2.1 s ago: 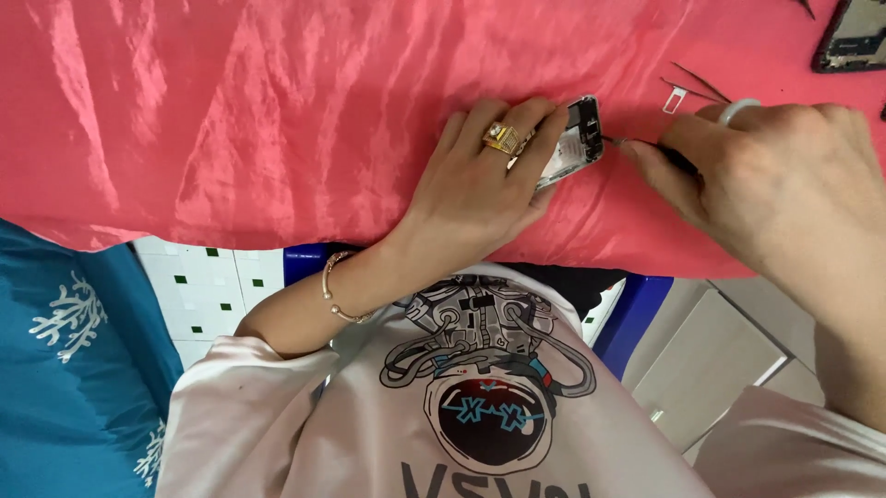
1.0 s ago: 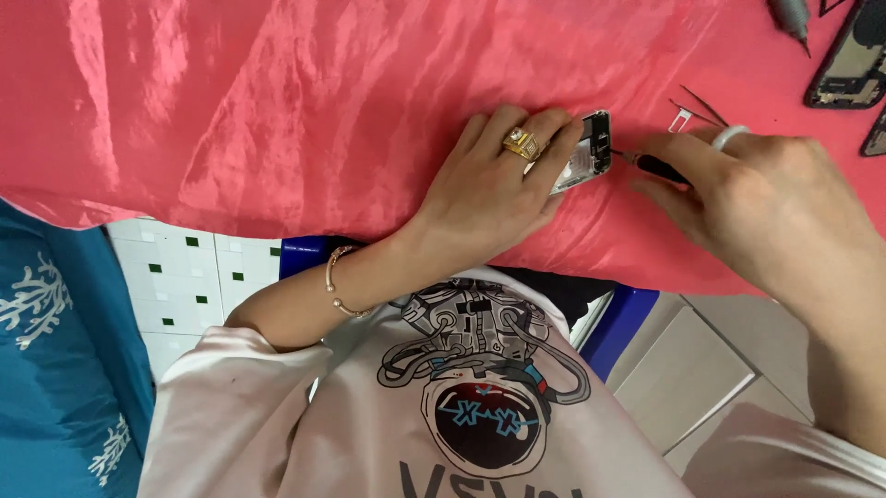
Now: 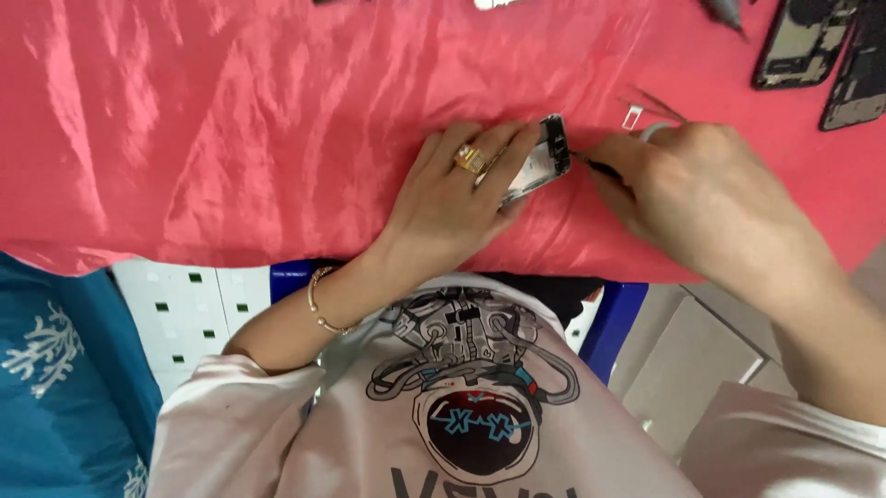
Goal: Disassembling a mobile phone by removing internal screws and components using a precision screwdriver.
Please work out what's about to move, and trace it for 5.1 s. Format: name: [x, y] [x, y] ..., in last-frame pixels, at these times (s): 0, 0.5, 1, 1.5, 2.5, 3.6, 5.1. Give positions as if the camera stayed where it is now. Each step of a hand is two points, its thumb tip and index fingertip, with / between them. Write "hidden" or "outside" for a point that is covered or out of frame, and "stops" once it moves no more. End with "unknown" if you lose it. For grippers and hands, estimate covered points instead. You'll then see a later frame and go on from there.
black precision screwdriver: [609, 172] [653, 164] [735, 2] [733, 3] [680, 17] [706, 127] [728, 313]
opened silver phone body: [523, 165] [530, 162] [538, 120] stops
left hand: [521, 185]/[532, 128] [540, 190]/[549, 136] [562, 139]/[596, 67] [601, 114]/[617, 39] [594, 60]/[599, 26] [637, 67]/[644, 1] [652, 309]/[660, 293]
right hand: [599, 167]/[582, 149] [628, 174]/[605, 148] outside outside [656, 16]/[682, 2] [680, 133]/[716, 104] [702, 313]/[731, 290]

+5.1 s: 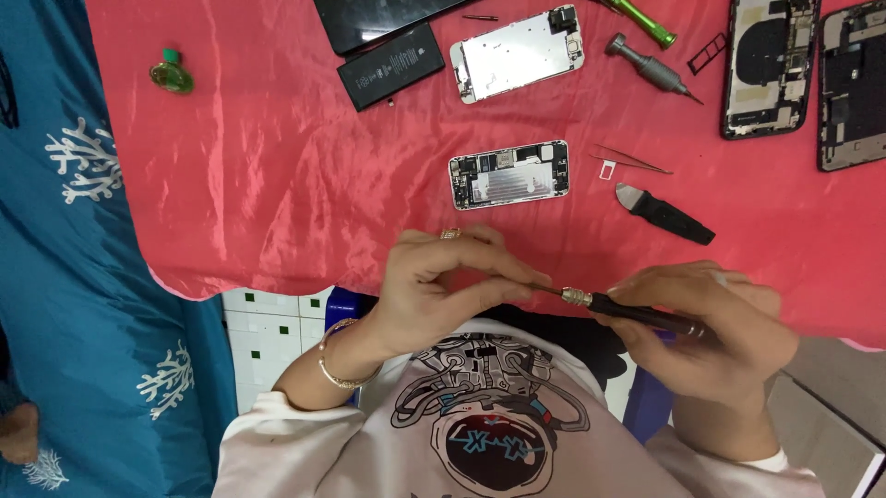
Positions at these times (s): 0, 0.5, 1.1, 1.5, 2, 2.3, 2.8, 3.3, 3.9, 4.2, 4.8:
black precision screwdriver: [630, 311] [626, 319] [625, 322] [626, 325] [626, 327] [626, 327] [617, 312] [610, 280] [611, 275] [611, 286] [614, 285]
left hand: [531, 292]/[537, 279] [528, 301]/[534, 289] [524, 301]/[532, 291] [526, 307]/[531, 295] [527, 314]/[532, 294] [526, 308]/[533, 293] [522, 300]/[527, 288] [519, 272]/[527, 251] [519, 262]/[524, 252] [519, 266]/[522, 258] [521, 269]/[519, 246]
right hand: [608, 312]/[631, 292] [602, 323]/[626, 298] [599, 323]/[624, 300] [598, 325]/[624, 303] [598, 328]/[625, 308] [600, 328]/[626, 308] [605, 311]/[618, 290] [607, 280]/[606, 260] [606, 271]/[608, 257] [611, 271]/[608, 269] [597, 284]/[611, 269]

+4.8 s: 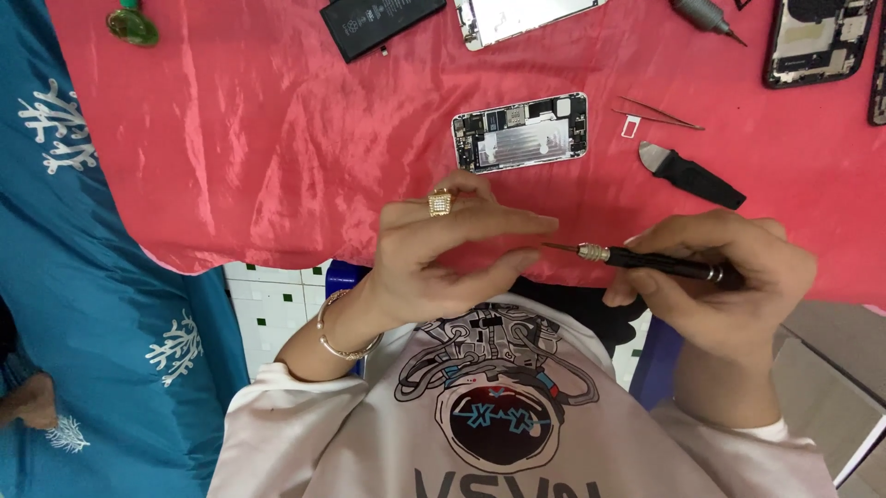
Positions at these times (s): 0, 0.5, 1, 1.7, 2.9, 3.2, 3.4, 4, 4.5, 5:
black precision screwdriver: [645, 261] [666, 185] [634, 149] [616, 138] [571, 127] [577, 125] [584, 130] [557, 115] [551, 113] [546, 112]
opened silver phone body: [521, 133] [523, 132] [527, 106] [523, 95] [515, 104] [505, 102] [502, 105] [498, 108] stops
left hand: [541, 246]/[540, 221] [530, 162]/[518, 132] [512, 111]/[534, 98] [518, 90]/[528, 93] [516, 100]/[526, 97] [514, 88]/[514, 93] [512, 88]/[511, 96] [508, 92]/[503, 102] [509, 99]/[512, 97] [511, 98]/[502, 109]
right hand: [626, 261]/[642, 244] [642, 177]/[653, 169] [617, 142]/[623, 137] [602, 131]/[608, 121] [558, 127]/[630, 138] [570, 125]/[629, 133] [569, 131]/[608, 118] [595, 95]/[602, 131] [551, 119]/[554, 107] [562, 107]/[550, 107]

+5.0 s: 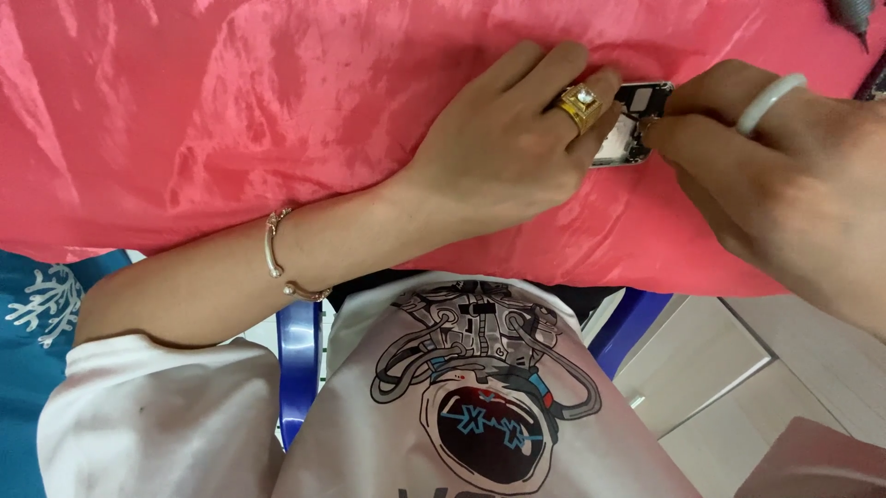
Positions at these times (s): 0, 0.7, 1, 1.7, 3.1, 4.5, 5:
black precision screwdriver: [651, 129] [650, 124] [650, 118] [656, 134] [670, 142] [727, 146] [716, 145]
left hand: [613, 104]/[586, 111] [614, 93]/[571, 121] [611, 98]/[584, 112] [597, 106]/[599, 95] [605, 101]/[586, 101] [632, 76]/[619, 92] [623, 78]/[629, 85]
right hand: [682, 131]/[659, 122] [704, 130]/[655, 129] [716, 118]/[669, 120] [666, 126]/[664, 112] [666, 136]/[678, 121] [702, 145]/[726, 117] [701, 147]/[723, 116]

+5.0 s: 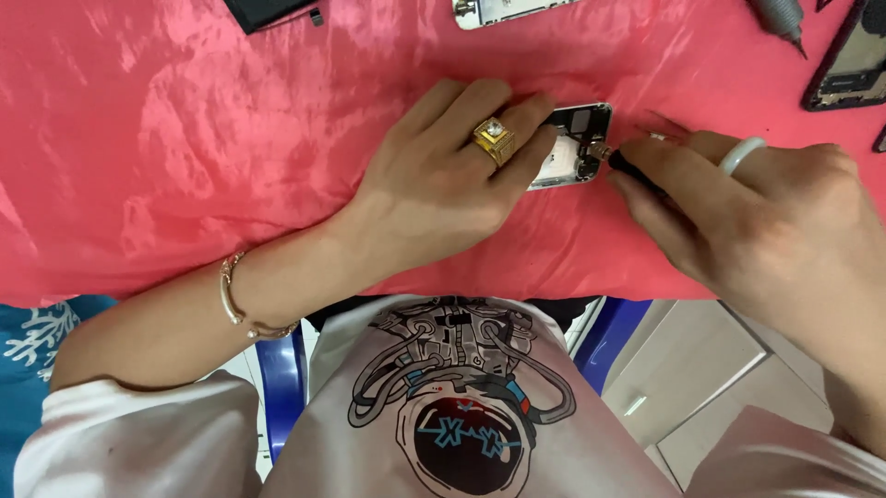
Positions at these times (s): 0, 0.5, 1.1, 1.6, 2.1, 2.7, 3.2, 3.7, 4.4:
black precision screwdriver: [637, 173] [599, 157] [635, 171] [663, 159] [760, 114] [792, 73] outside [799, 7] [788, 4]
left hand: [529, 124]/[539, 128] [529, 121]/[525, 128] [518, 110]/[519, 133] [522, 107]/[522, 137] [533, 117]/[553, 129] [682, 33]/[667, 10] outside outside outside
right hand: [623, 175]/[641, 146] [622, 161]/[618, 147] [621, 161]/[635, 139] [648, 154]/[653, 120] [715, 99]/[731, 87] [737, 72]/[758, 42] outside outside outside

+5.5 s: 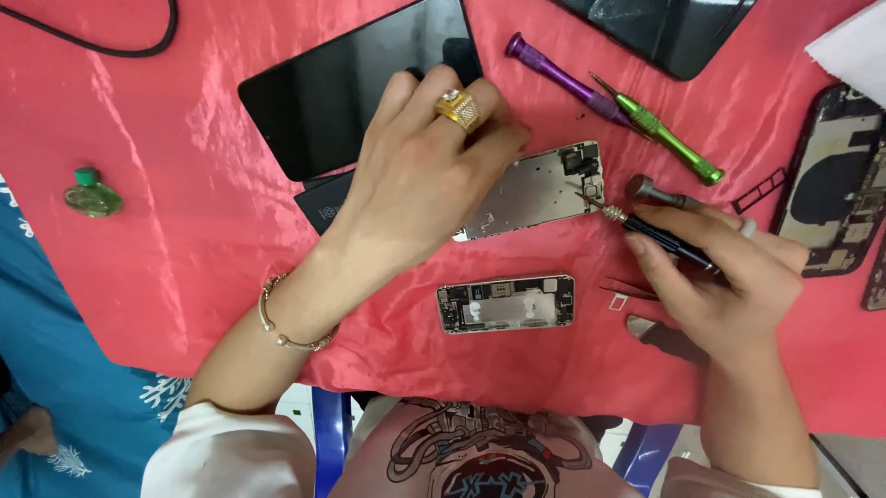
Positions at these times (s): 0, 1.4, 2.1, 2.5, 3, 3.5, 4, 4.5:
black precision screwdriver: [658, 237] [663, 234] [660, 246] [666, 278] [649, 275] [650, 245] [664, 268] [646, 252]
left hand: [501, 115]/[506, 138] [522, 110]/[510, 110] [487, 125]/[504, 117] [468, 118]/[493, 113] [467, 120]/[503, 109] [519, 148]/[538, 153] [456, 101]/[493, 110] [426, 118]/[453, 135]
right hand: [628, 227]/[644, 213] [643, 223]/[653, 211] [615, 277]/[640, 262] [638, 308]/[650, 243] [640, 314]/[636, 245] [636, 228]/[647, 222] [630, 293]/[638, 277] [622, 246]/[643, 228]

